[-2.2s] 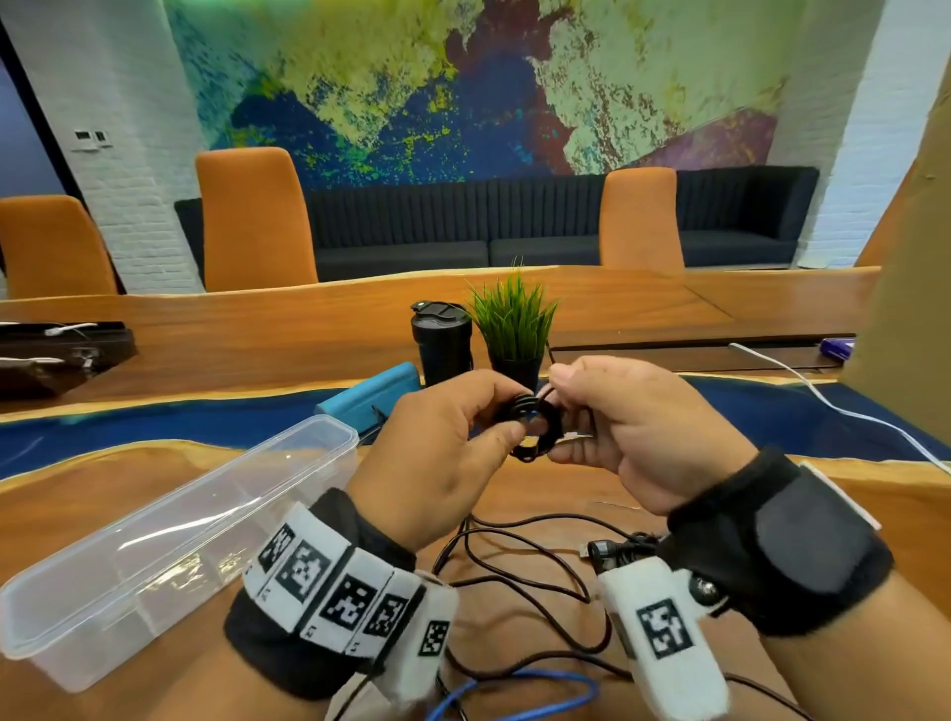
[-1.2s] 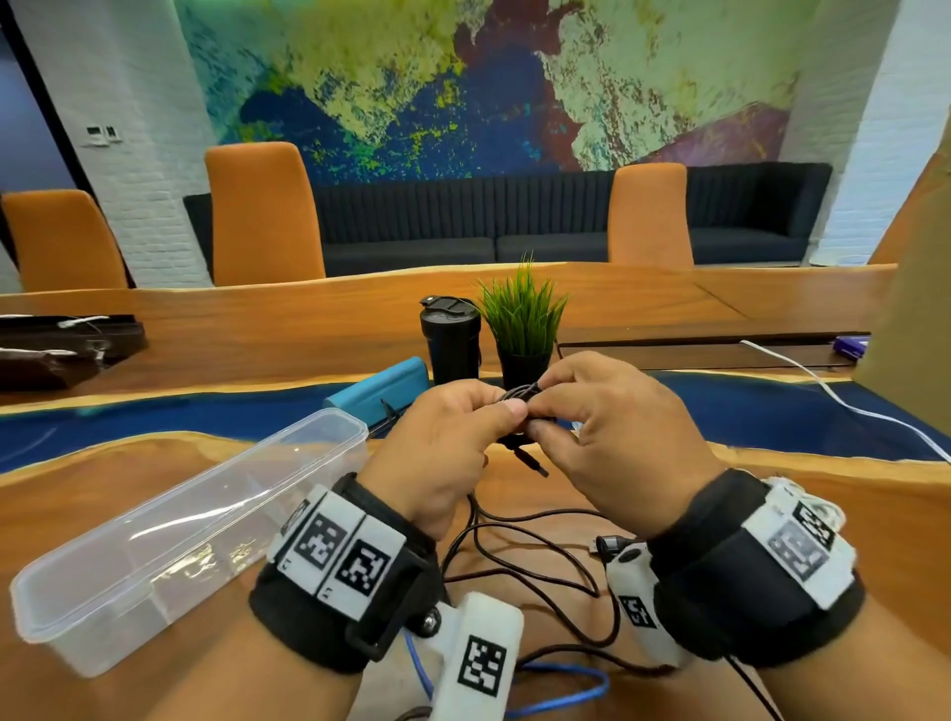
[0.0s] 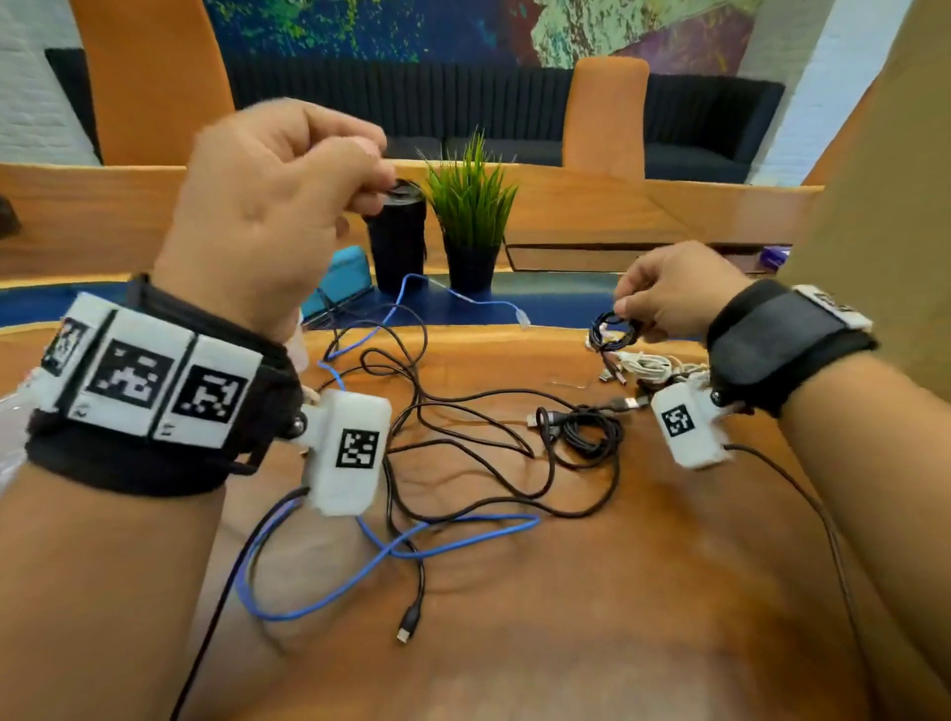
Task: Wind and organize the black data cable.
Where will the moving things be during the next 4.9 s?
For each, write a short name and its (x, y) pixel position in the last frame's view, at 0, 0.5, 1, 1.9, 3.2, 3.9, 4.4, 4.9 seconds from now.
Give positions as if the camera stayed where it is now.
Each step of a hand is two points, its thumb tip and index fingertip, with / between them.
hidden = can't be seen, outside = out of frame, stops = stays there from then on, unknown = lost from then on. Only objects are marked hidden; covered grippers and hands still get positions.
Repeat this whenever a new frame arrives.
short black USB cable: (612, 333) (610, 353) (609, 371) stops
long thick black USB cable: (483, 446) (483, 446) (494, 375) (518, 48) (537, 43) outside outside (402, 12)
right hand: (617, 309)/(617, 309) (572, 394)/(595, 390) (557, 236)/(561, 245) outside outside outside outside (417, 60)/(433, 78)

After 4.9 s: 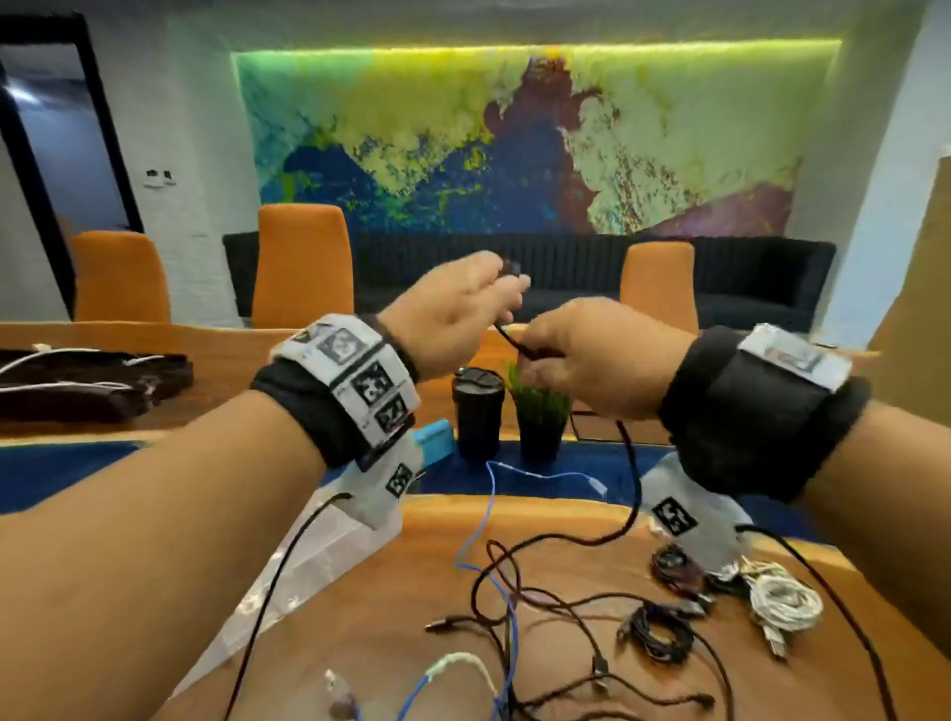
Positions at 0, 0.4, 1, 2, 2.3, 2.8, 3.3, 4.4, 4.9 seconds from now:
long thick black USB cable: (508, 320) (510, 267) (516, 326) (516, 279) (493, 251) (503, 318) (525, 304) (482, 247) (520, 334)
left hand: (523, 276)/(512, 308) (492, 221)/(502, 246) (537, 310)/(536, 343) (518, 294)/(495, 322) (485, 200)/(493, 228) (519, 278)/(516, 303) (548, 320)/(515, 338) (455, 200)/(470, 222) (530, 299)/(538, 333)
right hand: (521, 368)/(530, 371) (537, 280)/(529, 303) (533, 282)/(533, 288) (546, 253)/(548, 255) (531, 356)/(522, 357) (556, 262)/(555, 277) (544, 293)/(537, 299) (559, 312)/(543, 321) (555, 292)/(558, 306)

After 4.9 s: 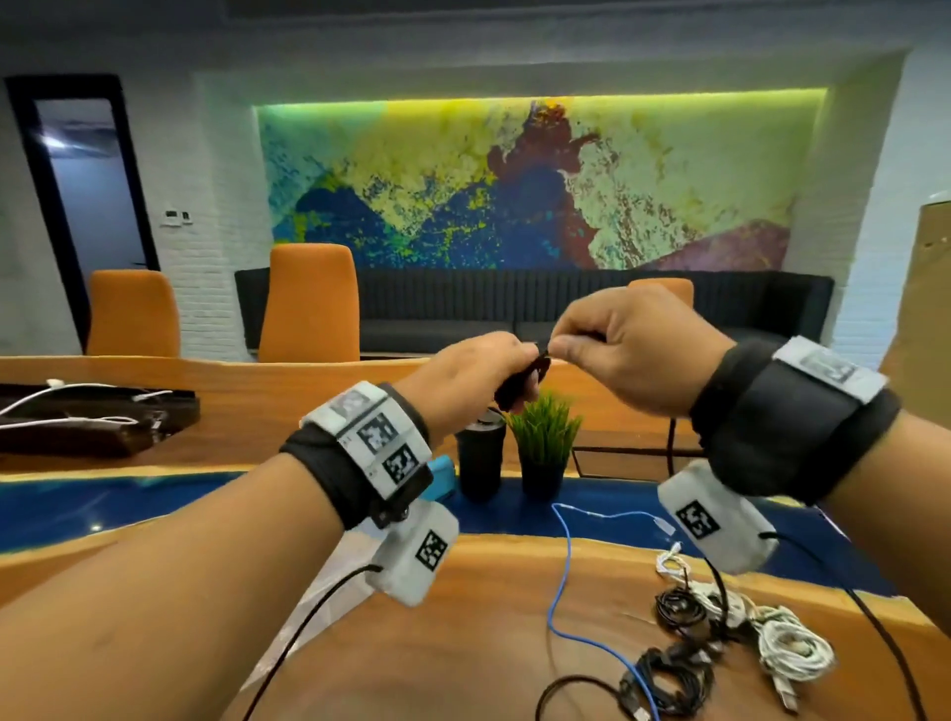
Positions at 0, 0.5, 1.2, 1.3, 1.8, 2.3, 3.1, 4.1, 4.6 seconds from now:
long thick black USB cable: (519, 379) (548, 392) (533, 406) (514, 396) (487, 390) (520, 390) (523, 404) (556, 432) (478, 378)
left hand: (528, 345)/(536, 377) (542, 350)/(549, 370) (524, 375)/(526, 381) (501, 370)/(505, 383) (474, 370)/(484, 373) (504, 367)/(519, 372) (504, 386)/(520, 378) (539, 404)/(561, 396) (464, 356)/(469, 353)
right hand: (551, 339)/(554, 352) (544, 369)/(539, 363) (536, 380)/(541, 398) (558, 377)/(553, 391) (646, 461)/(652, 471) (613, 334)/(609, 352) (579, 371)/(560, 376) (543, 483)/(534, 449) (615, 434)/(605, 446)

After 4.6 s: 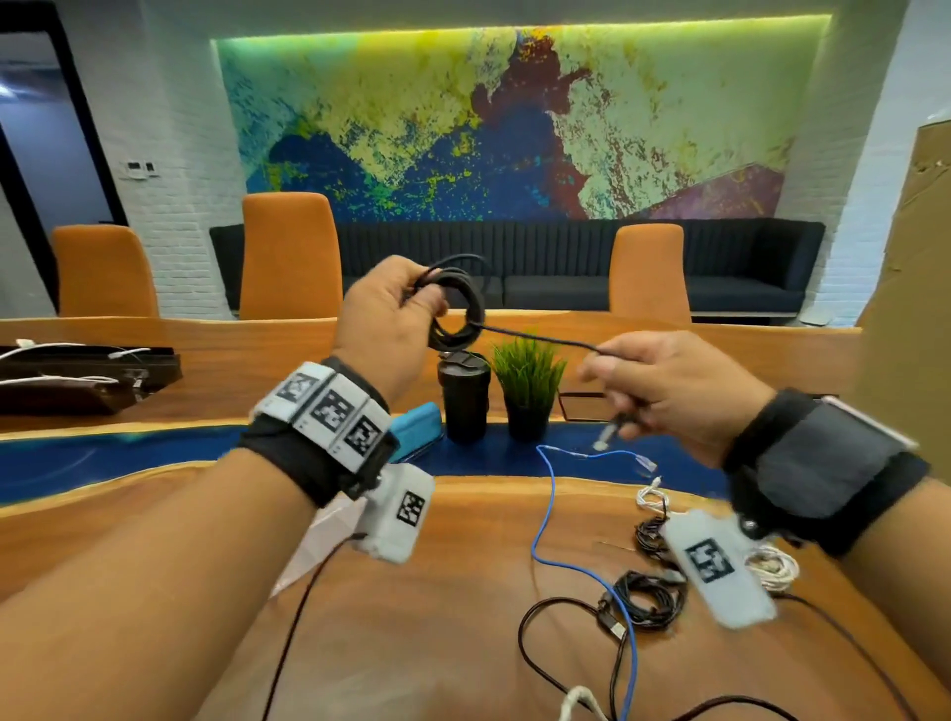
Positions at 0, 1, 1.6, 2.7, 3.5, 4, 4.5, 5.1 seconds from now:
long thick black USB cable: (453, 309) (530, 339) (529, 338) (536, 351) (514, 374) (522, 419) (531, 385) (522, 376)
left hand: (438, 287)/(443, 284) (502, 323)/(529, 321) (501, 317)/(525, 308) (516, 330)/(539, 347) (520, 369)/(529, 340) (537, 412)/(526, 397) (536, 359)/(542, 358) (525, 367)/(523, 359)
right hand: (593, 363)/(583, 375) (596, 357)/(590, 350) (560, 360)/(520, 347) (597, 297)/(589, 292) (516, 399)/(542, 400) (527, 312)/(542, 342) (543, 386)/(533, 407) (538, 378)/(541, 369)

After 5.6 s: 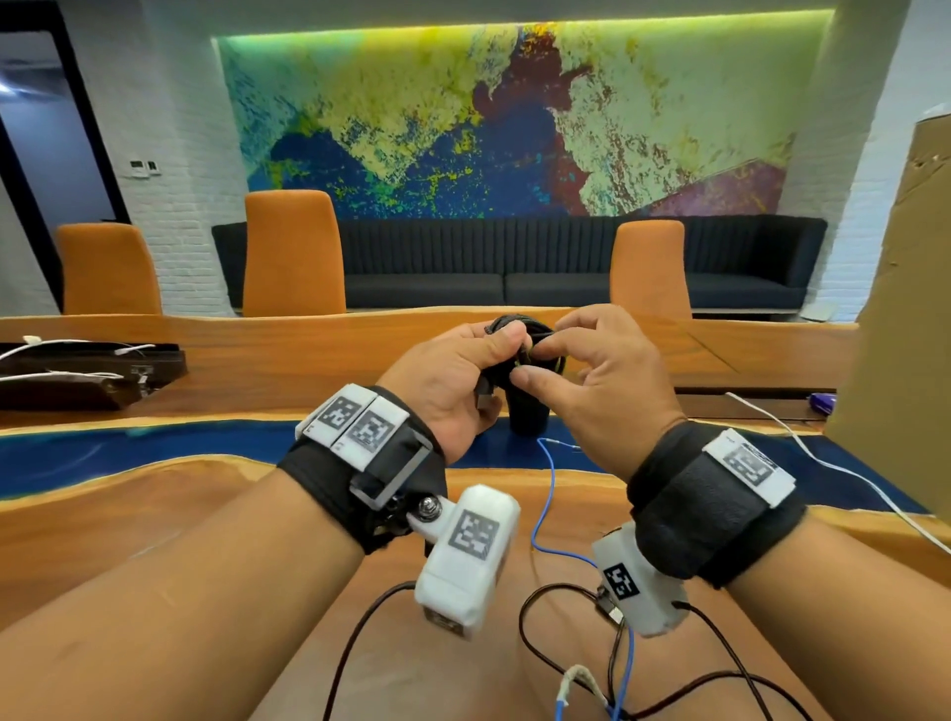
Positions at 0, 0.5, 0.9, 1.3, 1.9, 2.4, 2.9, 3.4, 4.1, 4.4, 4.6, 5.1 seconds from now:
long thick black USB cable: (523, 357) (540, 351) (542, 352) (548, 347) (576, 380) (697, 516) (691, 548) stops
thin black USB cable: (609, 684) (609, 684) (609, 684) (609, 684) (609, 684) (609, 684) outside (564, 604) (525, 489) (546, 460) (507, 412) (520, 339)
blue network cable: (547, 550) (547, 550) (547, 550) (547, 550) (547, 550) (547, 550) (547, 550) (547, 550) (547, 550) (547, 550) (503, 654) (502, 608)
left hand: (520, 333)/(524, 344) (545, 339)/(548, 319) (549, 348)/(545, 322) (550, 347)/(544, 322) (564, 374)/(571, 360) (561, 601)/(584, 594) (539, 665)/(534, 669) (508, 450)/(514, 457) (536, 377)/(537, 340) outside/(482, 616) (415, 599)/(468, 599) (439, 557)/(490, 544)
right hand: (515, 368)/(530, 347) (553, 343)/(553, 344) (551, 348)/(539, 340) (551, 342)/(539, 339) (595, 358)/(585, 346) (707, 506)/(700, 496) outside/(680, 683) (553, 525)/(569, 533) (518, 379)/(521, 385) (557, 343)/(547, 360) (564, 289)/(544, 296) (603, 214)/(566, 215)

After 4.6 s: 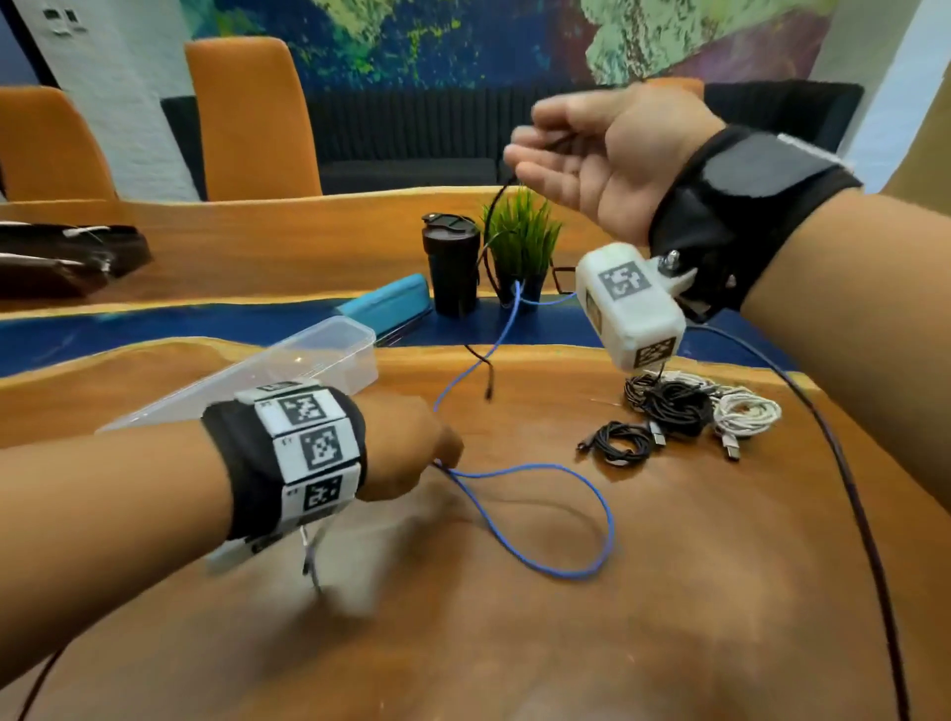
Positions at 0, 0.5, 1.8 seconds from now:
thin black USB cable: (487, 245) (502, 137) hidden
blue network cable: (475, 479) (479, 451) hidden
left hand: (398, 457)/(452, 458) (422, 420)/(475, 409) unknown
right hand: (560, 101)/(535, 109) outside unknown

